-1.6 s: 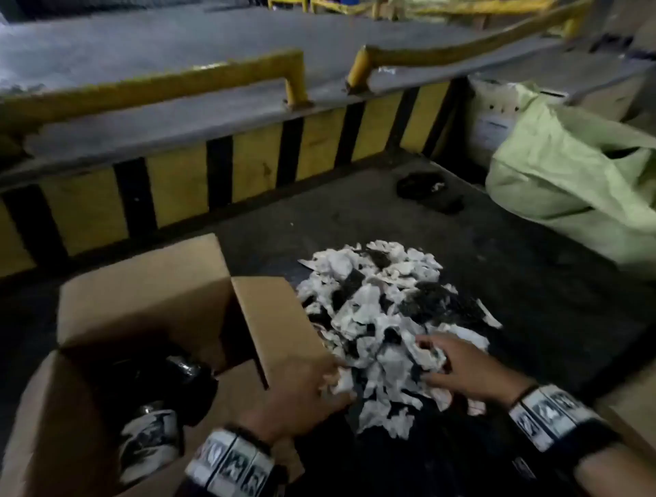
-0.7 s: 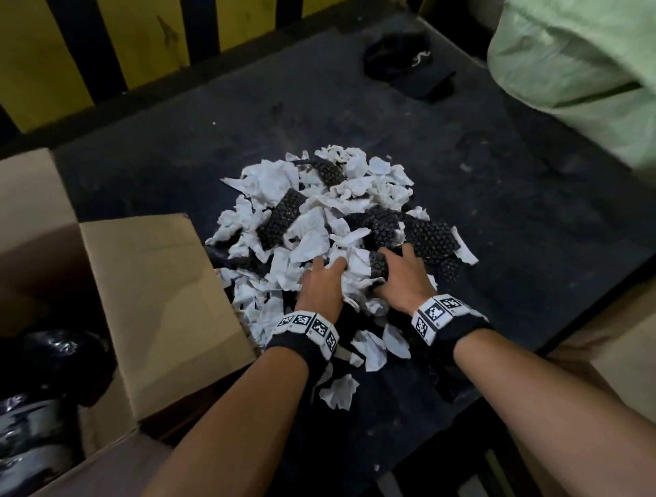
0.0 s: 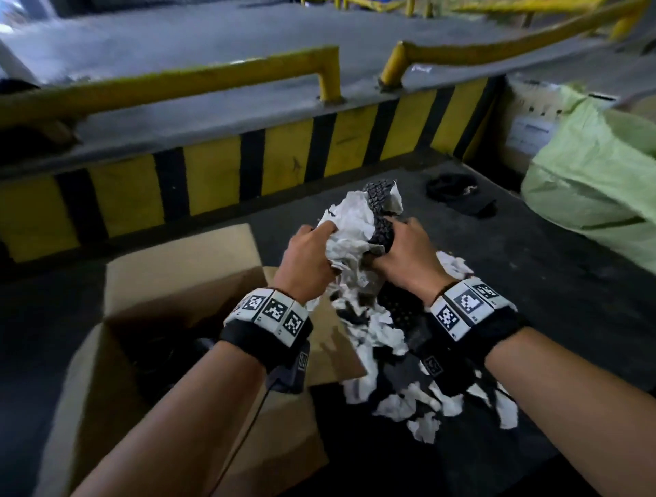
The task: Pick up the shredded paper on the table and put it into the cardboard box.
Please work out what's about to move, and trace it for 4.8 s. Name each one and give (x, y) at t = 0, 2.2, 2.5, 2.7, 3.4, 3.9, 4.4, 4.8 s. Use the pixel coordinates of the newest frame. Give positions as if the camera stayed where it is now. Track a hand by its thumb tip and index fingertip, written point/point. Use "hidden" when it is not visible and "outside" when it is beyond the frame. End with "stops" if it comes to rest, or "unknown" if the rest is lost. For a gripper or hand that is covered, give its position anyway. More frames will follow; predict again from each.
bunch of white and black shredded paper: (357, 231) (255, 394) (253, 393) (255, 399) hidden hidden hidden hidden
bunch of white and black shredded paper: (392, 276) (392, 276) (392, 276) (392, 276) (392, 276) (392, 276) (403, 287) (414, 242)
left hand: (339, 262)/(340, 239) (186, 375)/(179, 373) (185, 375)/(174, 378) (178, 391)/(170, 389) (370, 252)/(355, 220) (395, 302)/(385, 255) (389, 289)/(393, 276) (404, 245)/(405, 234)
right hand: (363, 259)/(371, 231) (217, 381)/(236, 373) (221, 375)/(235, 365) (217, 384)/(238, 372) (410, 264)/(415, 224) (407, 299)/(413, 258) (410, 285)/(412, 280) (424, 248)/(426, 239)

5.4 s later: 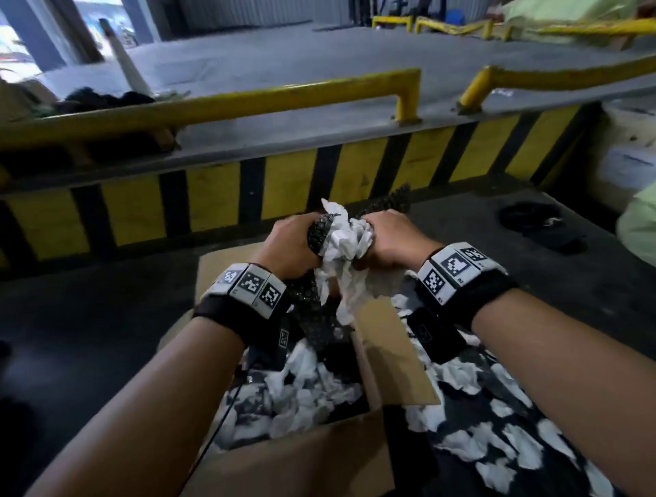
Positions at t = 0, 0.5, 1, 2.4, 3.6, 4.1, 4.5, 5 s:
bunch of white and black shredded paper: (341, 246) (274, 341) (266, 357) (273, 360) (309, 374) hidden hidden hidden
bunch of white and black shredded paper: hidden hidden hidden hidden (524, 360) (524, 360) (524, 360) (501, 350)
left hand: (333, 254)/(331, 233) (261, 363)/(258, 325) (239, 340)/(239, 323) (252, 356)/(243, 333) (305, 338)/(293, 332) (517, 374)/(473, 316) (502, 385)/(450, 323) (499, 386)/(475, 344)
right hand: (351, 268)/(358, 247) (282, 365)/(289, 329) (294, 372)/(301, 354) (279, 339)/(282, 332) (329, 317)/(317, 306) (560, 390)/(566, 326) (532, 381)/(546, 324) (506, 372)/(508, 335)

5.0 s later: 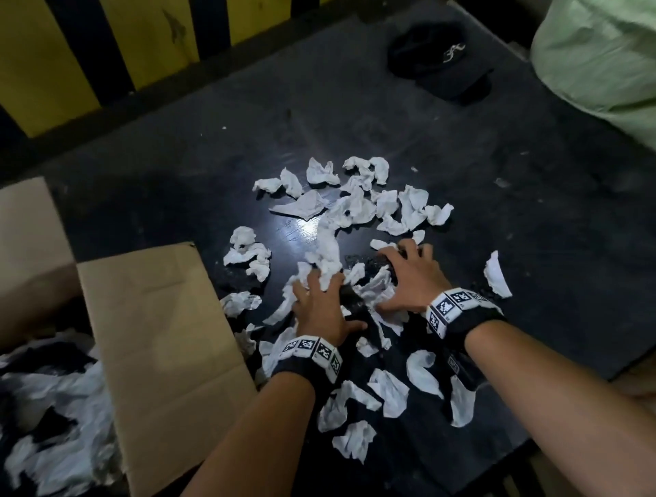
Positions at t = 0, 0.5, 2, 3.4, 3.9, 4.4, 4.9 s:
bunch of white and black shredded paper: (361, 292) (369, 281) outside outside hidden hidden hidden
left hand: (367, 327)/(342, 276) (356, 299)/(356, 276) outside (15, 421)/(21, 406) (59, 353)/(42, 314) (317, 269)/(265, 199) (341, 239)/(313, 166)
right hand: (374, 309)/(381, 253) (375, 296)/(371, 274) outside (24, 474)/(65, 440) (117, 365)/(111, 321) (379, 278)/(411, 191) (352, 221)/(367, 160)

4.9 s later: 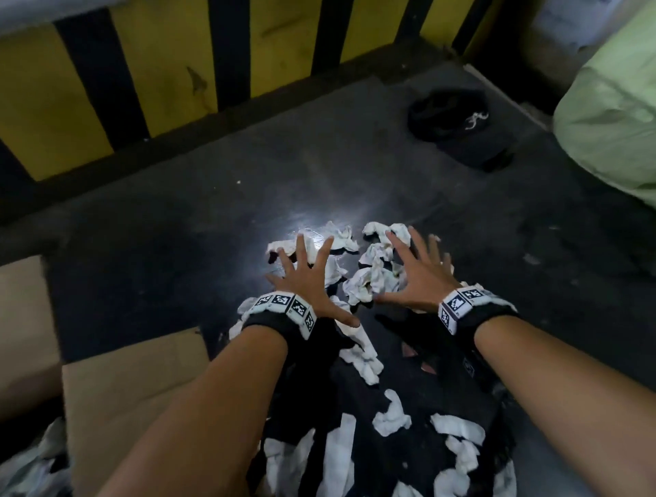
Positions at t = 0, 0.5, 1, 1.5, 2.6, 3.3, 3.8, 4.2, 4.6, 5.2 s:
handful of white paper scraps: (318, 254) (329, 265) (340, 268) (360, 340) (330, 284) outside outside outside outside hidden
handful of white paper scraps: (379, 268) (376, 265) (408, 258) (427, 287) (398, 277) outside outside outside outside hidden
left hand: (362, 323)/(332, 237) (367, 295)/(347, 255) (355, 276)/(351, 271) (408, 377)/(379, 332) (311, 297)/(313, 280) outside outside outside outside outside
right hand: (373, 301)/(390, 232) (364, 281)/(373, 254) (401, 270)/(409, 254) (419, 304)/(431, 271) (387, 284)/(400, 283) outside outside outside outside outside/(268, 423)

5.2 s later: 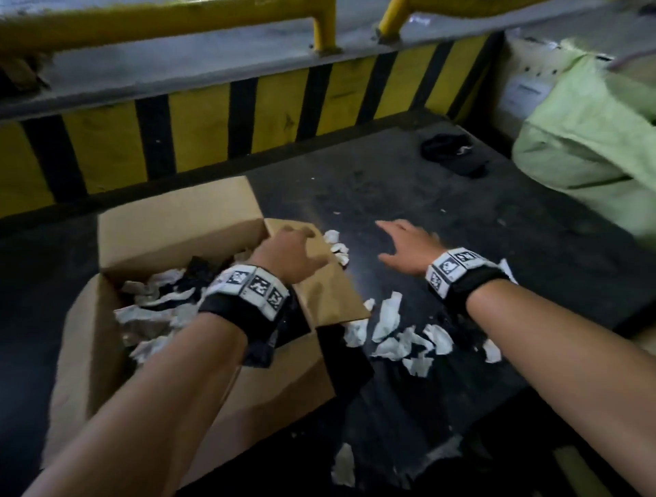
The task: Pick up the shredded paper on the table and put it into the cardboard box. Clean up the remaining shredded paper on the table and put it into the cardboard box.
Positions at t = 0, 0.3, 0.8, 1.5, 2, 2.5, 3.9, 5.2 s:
handful of white paper strips: (384, 328) (384, 328) (384, 328) (415, 246) (249, 206) (191, 313) hidden hidden
handful of white paper strips: (441, 338) (441, 338) (441, 338) (447, 255) (279, 201) (226, 299) hidden hidden
left hand: (327, 257)/(309, 238) (455, 349)/(419, 291) (418, 345)/(404, 320) (410, 258)/(402, 254) (251, 215)/(241, 211) (196, 317)/(189, 304) unknown
right hand: (375, 256)/(374, 222) (455, 334)/(480, 290) (434, 339)/(443, 312) (445, 265)/(461, 258) (277, 218)/(294, 208) (230, 310)/(216, 290) unknown

